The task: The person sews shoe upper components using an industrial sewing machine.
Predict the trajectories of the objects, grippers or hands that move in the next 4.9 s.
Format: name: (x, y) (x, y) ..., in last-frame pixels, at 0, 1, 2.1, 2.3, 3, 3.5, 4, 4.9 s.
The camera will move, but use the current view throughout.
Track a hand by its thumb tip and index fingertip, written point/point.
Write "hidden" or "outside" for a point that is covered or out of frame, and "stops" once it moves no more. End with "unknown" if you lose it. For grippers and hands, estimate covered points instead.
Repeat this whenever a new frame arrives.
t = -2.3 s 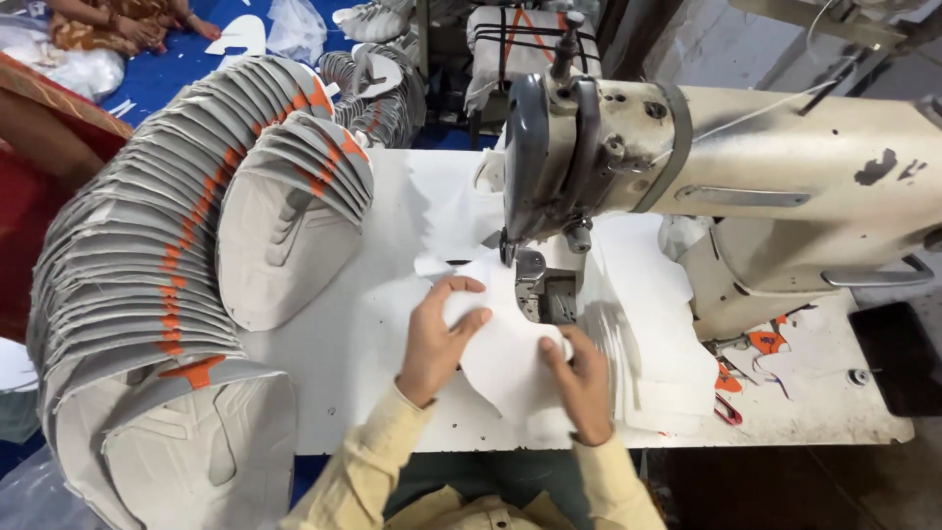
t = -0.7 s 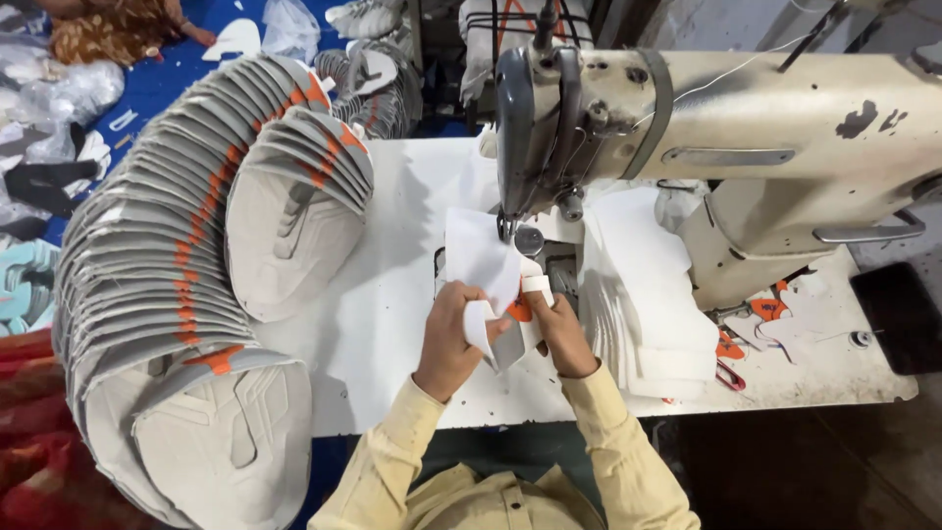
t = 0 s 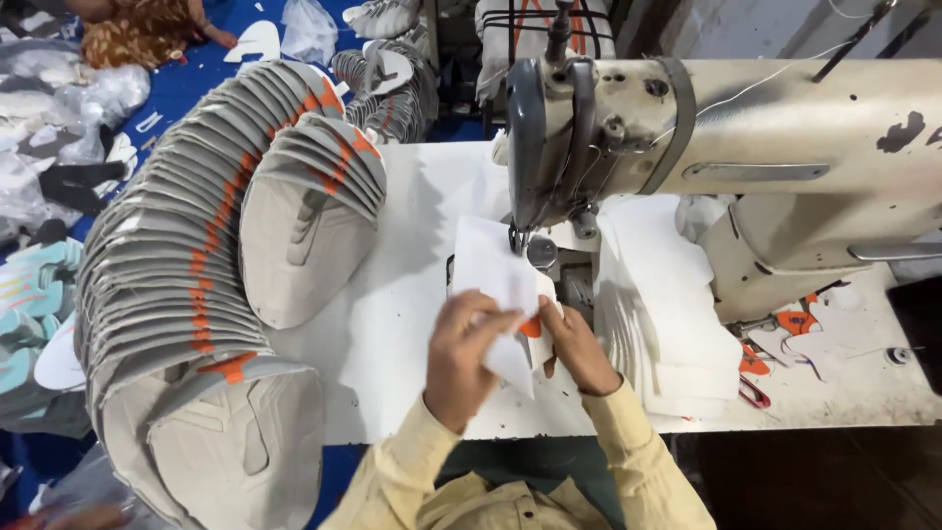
white shoe upper with attached lining: (497, 287) (484, 235) (485, 242) (484, 238) (492, 266) (497, 246) (488, 244) (482, 234)
left hand: (509, 345)/(517, 310) (472, 254)/(486, 228) (494, 291)/(512, 270) (501, 288)/(518, 263) (552, 310)/(555, 287) (524, 298)/(527, 264) (500, 285)/(507, 262) (512, 265)/(505, 258)
right hand: (544, 298)/(525, 329) (508, 254)/(465, 252) (491, 289)/(492, 271) (501, 290)/(499, 265) (566, 304)/(564, 285) (528, 301)/(539, 270) (496, 325)/(495, 309) (495, 284)/(490, 289)

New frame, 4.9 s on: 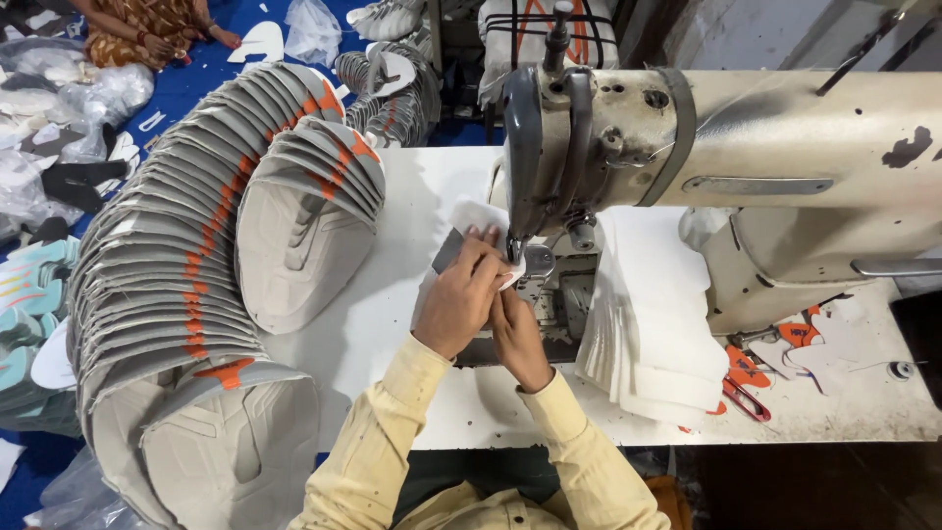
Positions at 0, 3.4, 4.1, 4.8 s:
white shoe upper with attached lining: (478, 243) (508, 188) stops
white shoe upper with blue stripes: (302, 258) (304, 232) (448, 313) (402, 347)
white fabric lining piece: (665, 302) (665, 302) (666, 290) (463, 444)
left hand: (507, 274)/(501, 267) (329, 254)/(278, 230) (471, 393)/(473, 386) (445, 435)/(445, 417)

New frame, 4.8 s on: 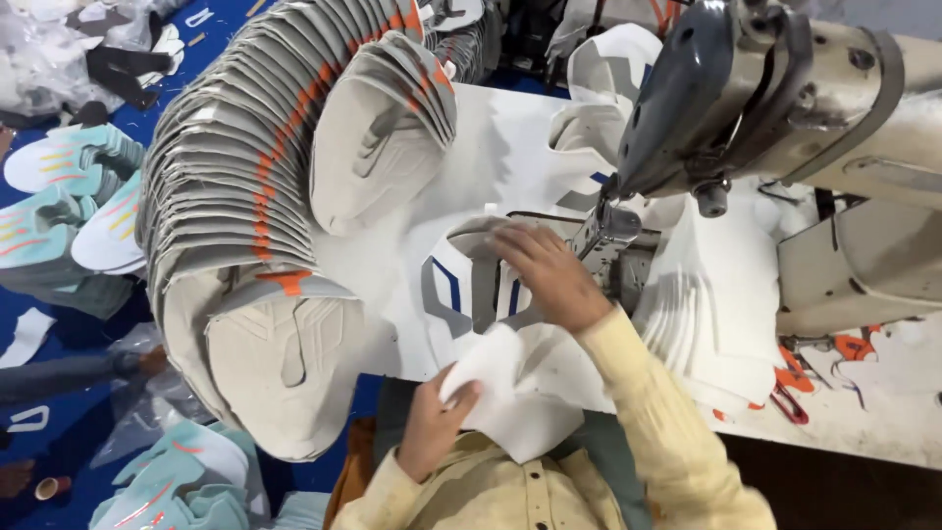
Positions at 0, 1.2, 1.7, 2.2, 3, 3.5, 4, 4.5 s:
white shoe upper with blue stripes: (474, 287) (494, 251) (548, 206) (566, 172) (556, 163) (561, 162) (555, 168) (552, 197)
white fabric lining piece: (508, 395) (498, 348) (546, 288) (552, 254) (523, 271) (530, 270) (536, 269) (558, 294)
left hand: (479, 384)/(477, 367) (492, 339)/(484, 326) (543, 282)/(539, 232) (552, 233)/(555, 194) (543, 229)/(554, 205) (548, 235)/(560, 210) (554, 226)/(557, 209) (562, 254)/(556, 239)
right hand: (523, 280)/(498, 253) (524, 322)/(508, 313) (573, 265)/(573, 246) (678, 252)/(668, 227) outside (909, 315)/outside (622, 311)/(612, 280) (604, 301)/(603, 300)

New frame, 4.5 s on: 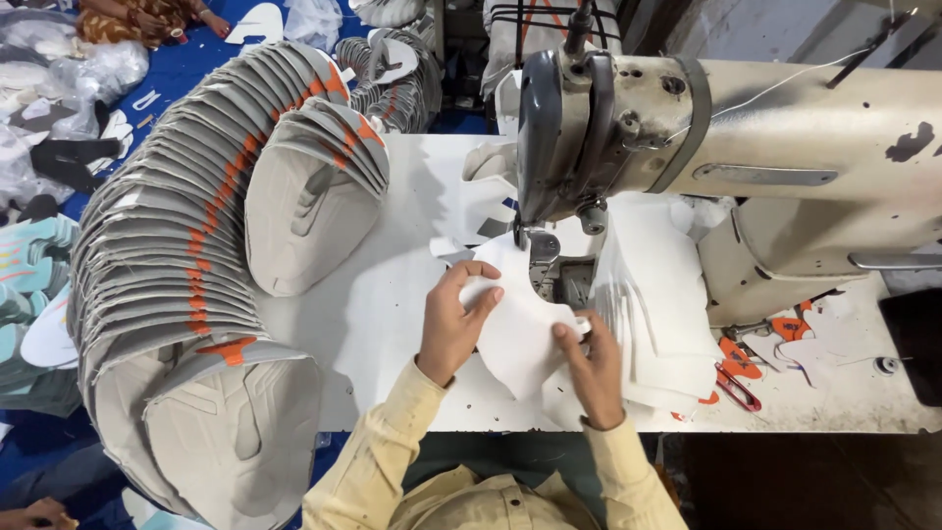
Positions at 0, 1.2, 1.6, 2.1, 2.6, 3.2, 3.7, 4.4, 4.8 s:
white shoe upper with blue stripes: (489, 236) (525, 311) (533, 313) (519, 320) (504, 297) (482, 287) (478, 287) (497, 270) (500, 257)
white fabric lining piece: (515, 324) (484, 284) (493, 288) (491, 277) (500, 282) (490, 232) (485, 226) (488, 240) (487, 230)
left hand: (501, 289)/(493, 276) (477, 331)/(489, 313) (509, 347)/(499, 315) (493, 329)/(501, 298) (508, 341)/(527, 314) (482, 260)/(495, 241) (480, 265)/(494, 235) (489, 292)/(514, 271) (490, 280)/(513, 262)
right hand: (555, 325)/(557, 324) (570, 338)/(549, 331) (548, 311)/(540, 338) (551, 301)/(534, 320) (538, 301)/(535, 327) (502, 270)/(472, 279) (511, 259)/(482, 257) (494, 314)/(493, 300) (496, 288)/(492, 281)

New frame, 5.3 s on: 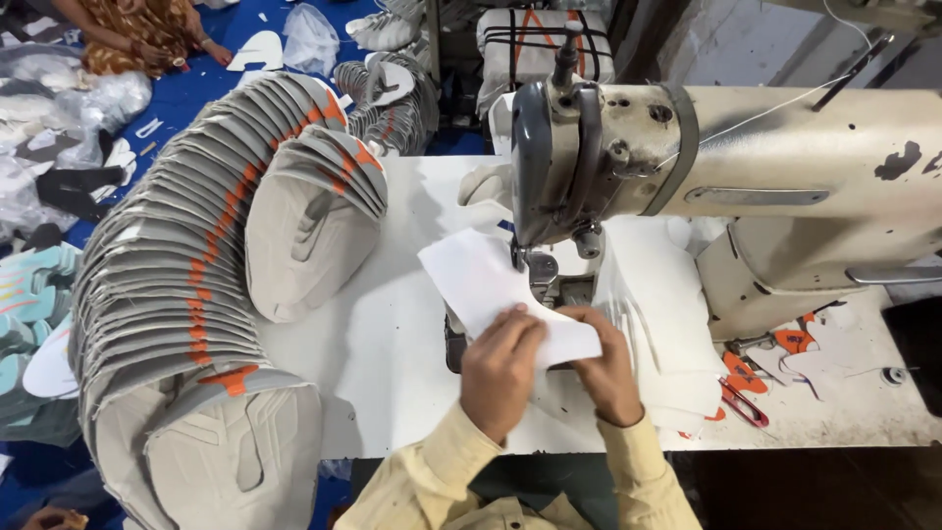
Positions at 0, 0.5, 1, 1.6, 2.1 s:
white shoe upper with blue stripes: (485, 293) (468, 303) (470, 302) (472, 302) (467, 263)
white fabric lining piece: (497, 294) (494, 276) (492, 263) (492, 268) (488, 244)
left hand: (528, 339)/(537, 323) (533, 326)/(532, 297) (509, 310)/(516, 283) (511, 321)/(514, 310) (506, 286)/(505, 277)
right hand: (558, 340)/(554, 315) (545, 316)/(553, 294) (524, 313)/(545, 296) (503, 345)/(505, 350) (491, 309)/(489, 318)

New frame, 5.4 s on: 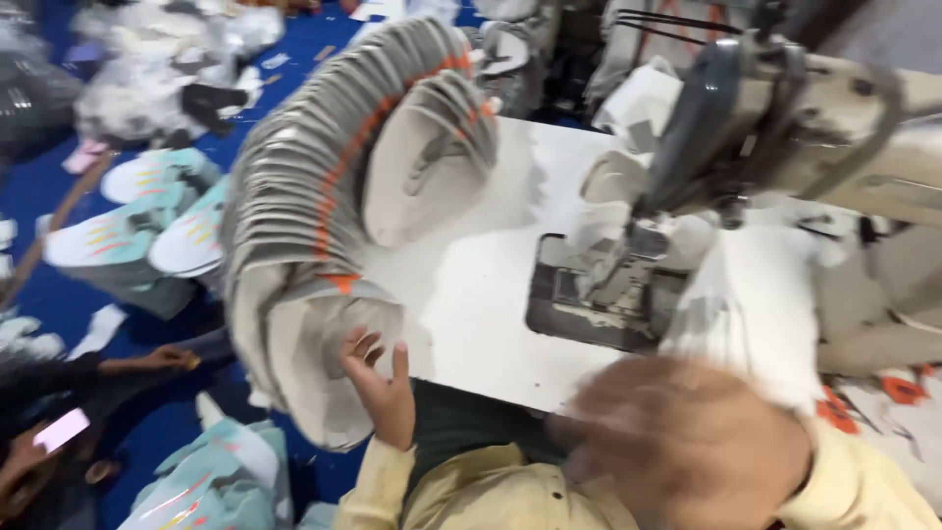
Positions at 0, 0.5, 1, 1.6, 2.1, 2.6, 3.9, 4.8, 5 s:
white shoe upper with blue stripes: (346, 361) (351, 331) (475, 257) (541, 281) (541, 281) (541, 281) (517, 283) (546, 293) (548, 293)
white fabric lining piece: (765, 302) (765, 302) (765, 302) (765, 302) (789, 292) (779, 291) (497, 398) (546, 362) (547, 365)
left hand: (403, 345)/(363, 327) (352, 270)/(357, 270) (498, 335)/(492, 306) (628, 403)/(645, 405) (778, 361)/(783, 354) (782, 362)/(776, 352) (494, 388)/(487, 393) (544, 352)/(536, 342) (546, 353)/(538, 342)

